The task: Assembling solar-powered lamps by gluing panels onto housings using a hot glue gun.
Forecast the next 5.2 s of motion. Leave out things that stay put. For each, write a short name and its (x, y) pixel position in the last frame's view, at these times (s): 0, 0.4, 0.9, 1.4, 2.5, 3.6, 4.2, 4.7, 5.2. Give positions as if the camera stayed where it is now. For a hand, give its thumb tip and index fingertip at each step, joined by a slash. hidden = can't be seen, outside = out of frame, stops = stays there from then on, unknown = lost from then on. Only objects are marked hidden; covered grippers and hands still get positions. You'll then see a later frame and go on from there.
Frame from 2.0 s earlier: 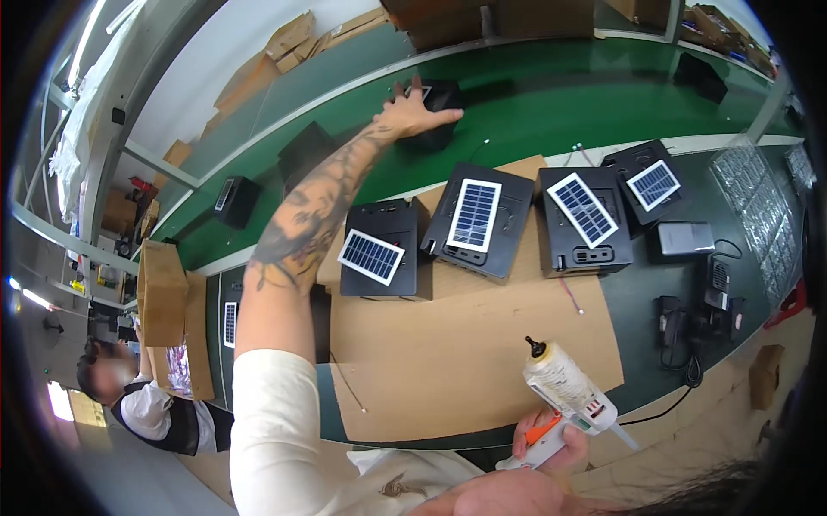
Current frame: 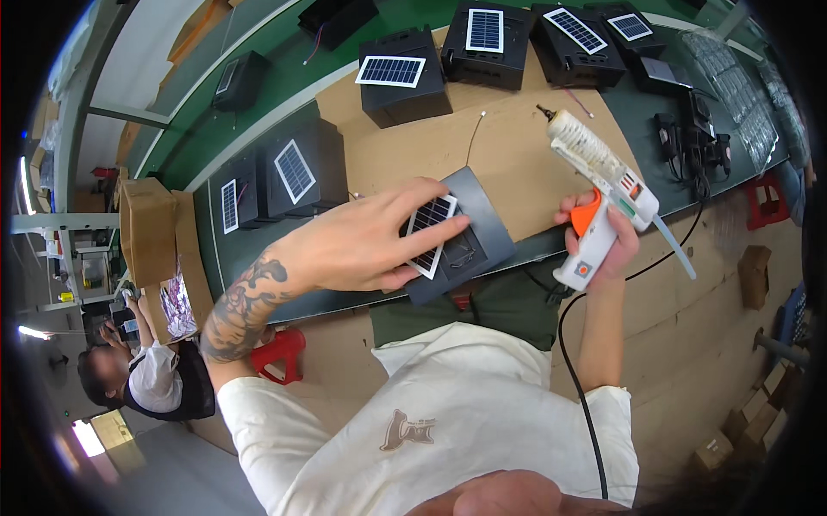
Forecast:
white hot glue gun: (605, 181) (584, 255) (549, 242) (545, 241) (569, 293) (568, 249) (573, 242) (504, 232) (610, 257)
small white-framed solar panel: (430, 232) (410, 238) (416, 240) (418, 243) (420, 240) (423, 238) (420, 238) (422, 242) (437, 234)
left hand: (405, 272)/(465, 227) (409, 276)/(417, 208) (418, 277)/(414, 210) (419, 280)/(417, 216) (426, 277)/(419, 216) (430, 276)/(417, 214) (430, 274)/(409, 212) (429, 277)/(402, 206) (437, 275)/(447, 207)
right hand: (614, 208)/(582, 198) (608, 285)/(575, 246) (562, 275)/(543, 259) (554, 273)/(540, 263) (564, 340)/(562, 300) (568, 292)/(566, 247) (567, 295)/(568, 260) (498, 271)/(505, 241) (623, 304)/(591, 252)

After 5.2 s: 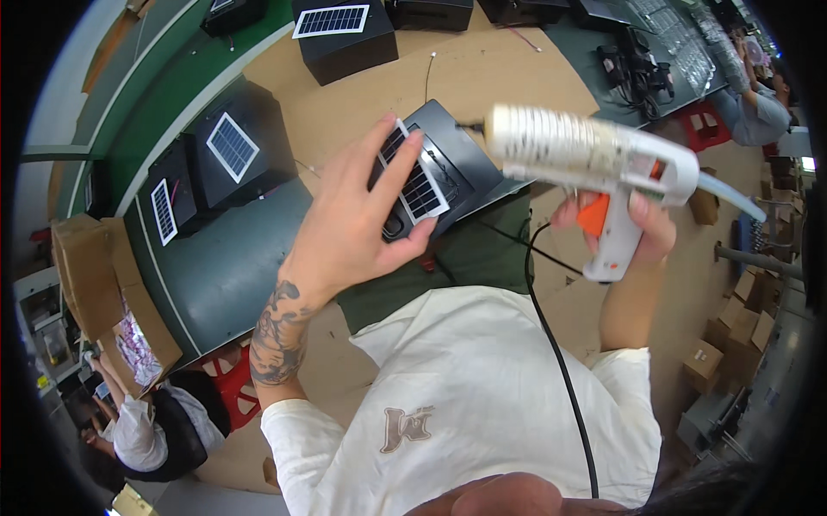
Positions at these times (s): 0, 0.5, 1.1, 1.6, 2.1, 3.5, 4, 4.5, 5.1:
white hot glue gun: (605, 161) (578, 185) (569, 187) (602, 166) (547, 164) (495, 142) (493, 136) (492, 127) (497, 130)
black plastic lamp housing: (437, 168) (437, 168) (430, 189) (375, 137) (383, 124) (372, 127) (371, 123) (375, 124) (378, 128)
small white-framed solar panel: (413, 174) (420, 183) (424, 194) hidden hidden hidden hidden hidden hidden
left hand: (418, 222)/(423, 139) (442, 243)/(420, 150) (433, 251)/(441, 172) (304, 165)/(343, 126) (303, 136)/(365, 110) (311, 170)/(335, 136) (295, 153)/(330, 128) (304, 150)/(332, 129) (297, 152)/(325, 128)
right hand: (632, 201)/(581, 163) (608, 209)/(564, 184) (605, 208)/(563, 207) (588, 232)/(581, 190) (528, 232)/(499, 189) (510, 200)/(482, 175) (510, 193)/(485, 173) (512, 185)/(488, 167) (516, 180)/(498, 166)

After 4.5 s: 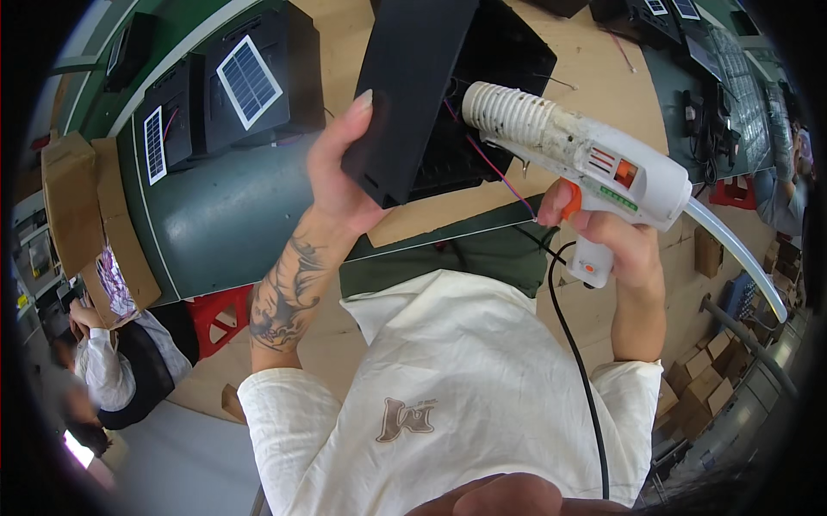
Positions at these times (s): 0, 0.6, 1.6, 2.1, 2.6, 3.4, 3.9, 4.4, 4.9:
white hot glue gun: (584, 151) (585, 153) (592, 159) (557, 198) (637, 208) (647, 214) (636, 154) (636, 165) (638, 153)
black plastic lamp housing: (443, 93) (445, 99) (448, 106) (448, 98) (427, 107) (400, 111) hidden outside outside
left hand: (344, 104)/(388, 85) (335, 104)/(379, 81) (351, 107)/(402, 86) (342, 104)/(389, 84) (335, 98)/(405, 80) (332, 114)/(393, 105) unknown
right hand: (583, 225)/(564, 195) (586, 217)/(571, 194) (590, 226)/(578, 200) (550, 250)/(548, 217) (634, 272)/(603, 235) (647, 266)/(629, 257) (634, 209)/(616, 184) (638, 220)/(625, 193) (632, 202)/(620, 172)

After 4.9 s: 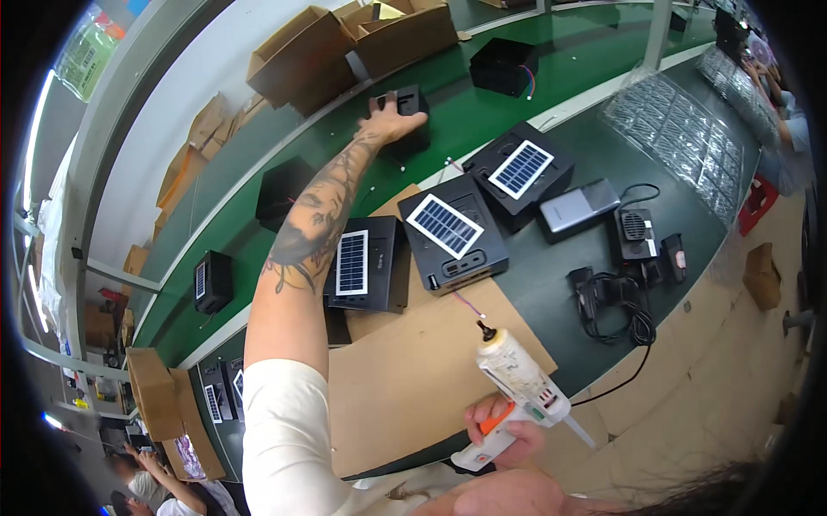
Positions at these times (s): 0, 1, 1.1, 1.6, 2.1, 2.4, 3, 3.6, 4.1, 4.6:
white hot glue gun: (521, 382) (531, 358) (532, 360) (527, 368) (504, 384) (425, 480) (401, 469) (400, 470) (414, 479) (403, 487)
black plastic lamp housing: (402, 121) (351, 438) (349, 446) stops
small white-framed solar panel: (385, 104) (334, 431) (331, 444) (330, 453) (308, 451) (307, 446) (313, 444) stops
left hand: (429, 121)/(388, 96) (356, 480)/(342, 434) (347, 484)/(334, 438) (323, 468)/(349, 450) (320, 476)/(304, 435) (326, 467)/(294, 429) (336, 466)/(299, 433) stops
right hand: (516, 431)/(494, 412) (532, 392)/(519, 369) (534, 394)/(524, 371) (532, 397)/(521, 375) (518, 426)/(498, 400) outside/(418, 478) (411, 508)/(406, 480) (413, 506)/(403, 482) (427, 513)/(411, 485) outside/(405, 508)

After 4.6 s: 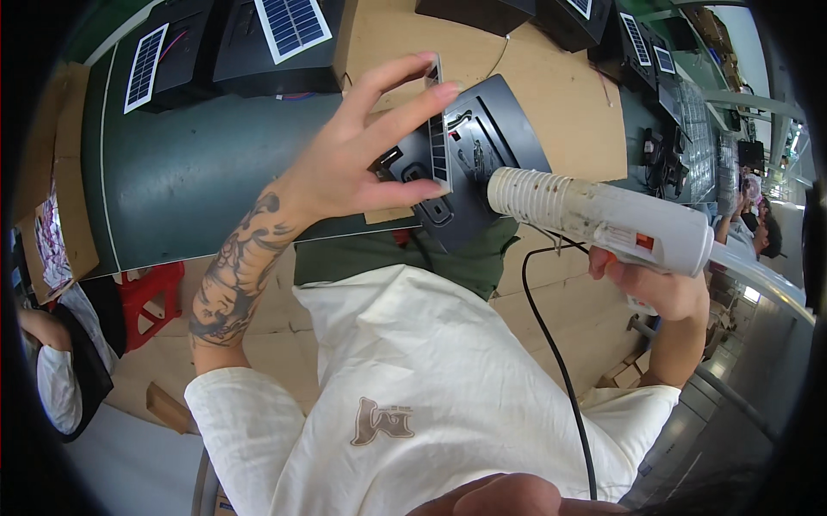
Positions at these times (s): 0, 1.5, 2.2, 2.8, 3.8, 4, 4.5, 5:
white hot glue gun: (605, 222) (627, 203) (632, 179) (617, 238) (567, 248) stops
small white-framed solar panel: (438, 125) (438, 127) (436, 125) (410, 124) (481, 154) (487, 151) (482, 161) (470, 168)
left hand: (433, 191)/(458, 96) (430, 183)/(463, 98) (420, 186)/(449, 94) (390, 178)/(437, 102) (430, 158)/(505, 169) (435, 152)/(510, 175) (434, 180)/(515, 157) (423, 197)/(464, 138)
right hand: (616, 274)/(602, 252) (629, 257)/(619, 230) (640, 243)/(623, 180) (624, 293)/(597, 265) (572, 289)/(555, 278) stops

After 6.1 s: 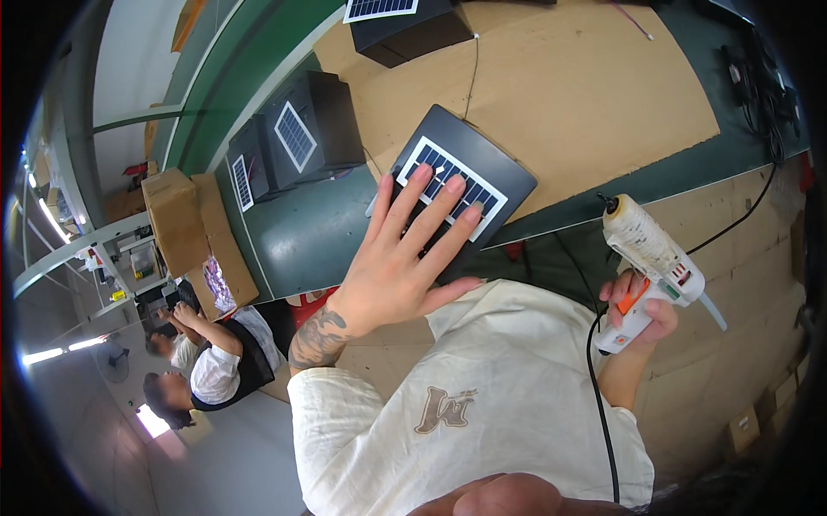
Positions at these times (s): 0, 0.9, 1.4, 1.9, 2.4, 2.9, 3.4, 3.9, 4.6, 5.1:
white hot glue gun: (650, 254) (696, 209) (641, 224) (599, 230) (609, 230) (604, 202) (604, 205) (600, 208) (583, 233) (673, 262)
black plastic lamp housing: (459, 191) (448, 119) (481, 120) (479, 111) (474, 114) (472, 121) (479, 127) (472, 127) (487, 137) (211, 2)
left hand: (469, 283)/(475, 211) (338, 134)/(394, 100) (379, 135)/(434, 109) (379, 127)/(432, 105) (360, 148)/(407, 112) (366, 165)/(413, 123) (369, 172)/(415, 132) (356, 169)/(399, 131) (371, 172)/(419, 136) (146, 63)/(177, 17)
right hand: (654, 309)/(633, 291) (649, 288)/(656, 242) (602, 303)/(569, 252) (599, 315)/(556, 276) (607, 319)/(591, 215) (594, 283)/(571, 228) (596, 280)/(580, 250) (591, 284)/(577, 241) (569, 274)/(562, 241) (660, 323)/(635, 277)

